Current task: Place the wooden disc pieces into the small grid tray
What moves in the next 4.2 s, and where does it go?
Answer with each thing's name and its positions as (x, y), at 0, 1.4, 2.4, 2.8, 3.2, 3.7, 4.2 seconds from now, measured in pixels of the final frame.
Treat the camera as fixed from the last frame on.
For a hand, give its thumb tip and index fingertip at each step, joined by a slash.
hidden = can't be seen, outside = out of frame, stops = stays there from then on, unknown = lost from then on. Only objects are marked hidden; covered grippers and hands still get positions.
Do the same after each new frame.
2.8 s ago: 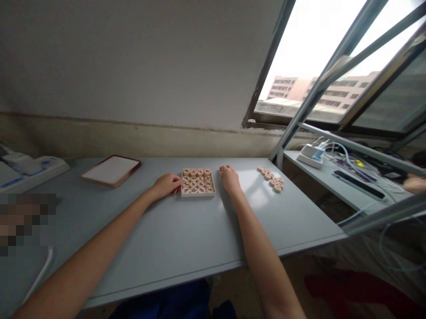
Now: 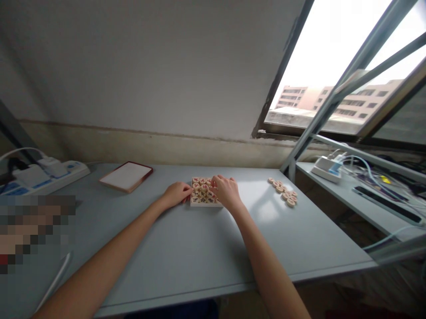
round wooden chess disc: hidden hidden hidden (261, 185) (213, 184) (209, 184) hidden
right hand: (211, 186)/(213, 185) (273, 188)/(278, 184) (262, 186)/(265, 180) (263, 185)/(262, 182) (214, 187)/(211, 180) (212, 190)/(207, 182) (260, 186)/(262, 182)

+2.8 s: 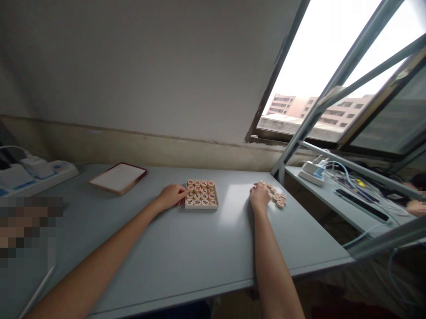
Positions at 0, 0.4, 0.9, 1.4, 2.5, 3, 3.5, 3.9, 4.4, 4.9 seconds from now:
round wooden chess disc: (254, 188) (208, 187) (204, 187) hidden hidden hidden hidden hidden hidden hidden
round wooden chess disc: hidden (264, 197) (264, 197) hidden (216, 183) (213, 187) stops
round wooden chess disc: hidden (261, 183) (261, 183) (261, 183) (261, 183) (261, 183) (252, 185) (244, 186) (235, 188) (221, 174)
right hand: (255, 188)/(254, 185) (209, 190)/(206, 182) (206, 193)/(202, 185) (252, 189)/(254, 185) (215, 186)/(214, 181) (213, 193)/(214, 186) (242, 176)/(246, 169) (253, 186)/(255, 182) (236, 190)/(233, 184) (220, 177)/(220, 178)

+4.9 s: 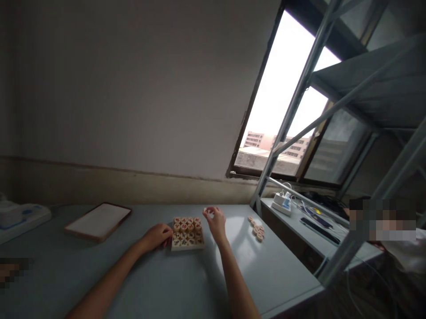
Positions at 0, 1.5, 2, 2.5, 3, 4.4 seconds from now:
round wooden chess disc: hidden hidden hidden (210, 222) (182, 234) hidden
left hand: (172, 232)/(167, 243) (176, 235)/(167, 244) (176, 236)/(166, 244) (175, 241)/(166, 247) stops
right hand: (204, 213)/(205, 213) (249, 232)/(256, 222) (221, 237)/(215, 229) (208, 220)/(208, 216) (183, 237)/(182, 231) (206, 227)/(207, 221)

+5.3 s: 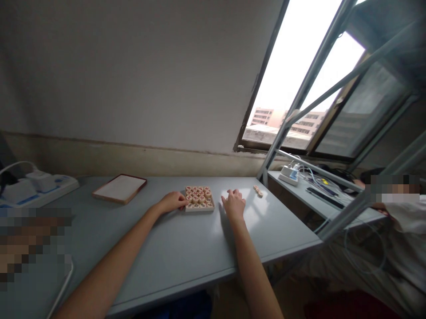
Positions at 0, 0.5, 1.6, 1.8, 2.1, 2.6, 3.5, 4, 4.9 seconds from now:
round wooden chess disc: (224, 197) (217, 193) (210, 199) (211, 199) (209, 201) (208, 199) (209, 199) hidden hidden
round wooden chess disc: hidden hidden hidden hidden hidden hidden (222, 206) (198, 200) (198, 201)
right hand: (224, 197)/(227, 193) (216, 192)/(215, 192) (210, 198)/(213, 197) (211, 198)/(213, 195) (209, 200)/(211, 197) (210, 198)/(209, 196) (222, 204)/(227, 204) (198, 202)/(199, 197) (198, 199)/(198, 204)

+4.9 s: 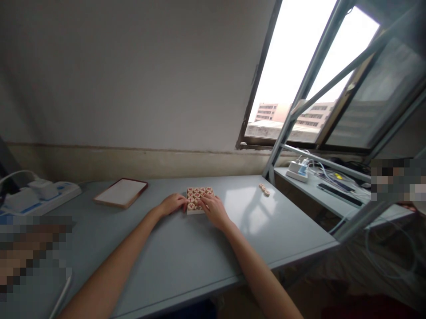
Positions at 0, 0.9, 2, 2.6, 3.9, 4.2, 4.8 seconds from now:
round wooden chess disc: (198, 203) (190, 206) stops
round wooden chess disc: (261, 187) (252, 191) (197, 205) (203, 205) (197, 206) stops
round wooden chess disc: (267, 193) (267, 193) (267, 193) (267, 193) hidden (226, 193) (221, 195)
round wooden chess disc: (264, 190) (264, 190) (264, 190) (264, 190) hidden (228, 187) (223, 187)
right hand: (199, 201)/(198, 206) (253, 192)/(255, 189) (200, 207)/(196, 204) (202, 205)/(204, 207) (242, 194)/(239, 187) (231, 194)/(228, 184) (222, 195)/(223, 194)

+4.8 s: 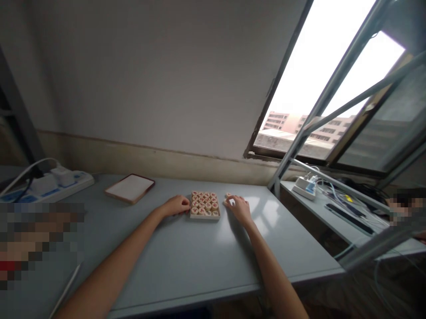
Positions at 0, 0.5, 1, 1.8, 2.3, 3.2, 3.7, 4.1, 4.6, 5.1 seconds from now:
round wooden chess disc: (226, 203) (212, 210) (213, 209) (209, 211) stops
round wooden chess disc: (228, 195) (228, 195) (228, 195) (225, 196) (218, 207) (216, 211) stops
left hand: (190, 209)/(185, 214) (191, 208)/(185, 214) (190, 208)/(185, 214) (189, 204)/(184, 210) (160, 188)/(152, 171) (152, 187)/(151, 186) (152, 187)/(151, 185) (152, 187)/(151, 185) (153, 187)/(152, 186) (155, 188)/(155, 186)
right hand: (226, 203)/(227, 201) (213, 214)/(213, 208) (215, 207)/(214, 209) (223, 200)/(222, 198) (219, 213)/(218, 206) (220, 201)/(219, 209) (219, 204)/(221, 215) (219, 203)/(220, 214) (219, 202)/(220, 213) (222, 197)/(221, 209)

